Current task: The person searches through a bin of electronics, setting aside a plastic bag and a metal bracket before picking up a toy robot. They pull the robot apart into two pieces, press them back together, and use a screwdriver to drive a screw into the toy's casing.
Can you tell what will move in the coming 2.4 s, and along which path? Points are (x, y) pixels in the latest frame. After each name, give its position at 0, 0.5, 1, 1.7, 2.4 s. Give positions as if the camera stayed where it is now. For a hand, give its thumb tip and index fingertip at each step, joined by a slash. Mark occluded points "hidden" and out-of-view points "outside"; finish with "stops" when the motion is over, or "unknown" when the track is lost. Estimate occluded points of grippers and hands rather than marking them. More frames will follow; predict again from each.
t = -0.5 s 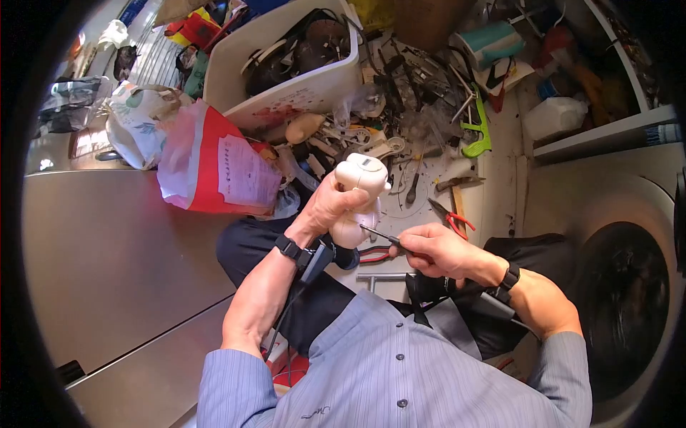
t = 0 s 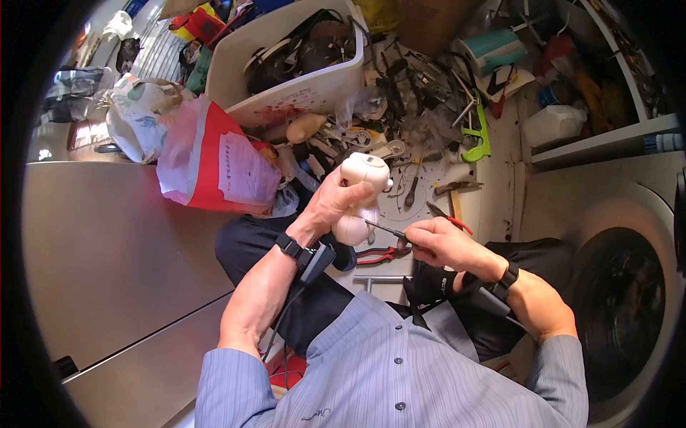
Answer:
white toy robot: (360, 198) (353, 197) (349, 198) (343, 196) (348, 198)
black screwdriver: (400, 234) (394, 230) (391, 231) (388, 214) (395, 226)
left hand: (372, 184)/(377, 172) (367, 186)/(371, 170) (356, 186)/(365, 171) (345, 172)/(353, 166) (349, 226)/(352, 173)
right hand: (405, 235)/(405, 234) (396, 238)/(396, 247) (396, 235)/(404, 232) (394, 225)/(397, 213) (404, 226)/(397, 233)

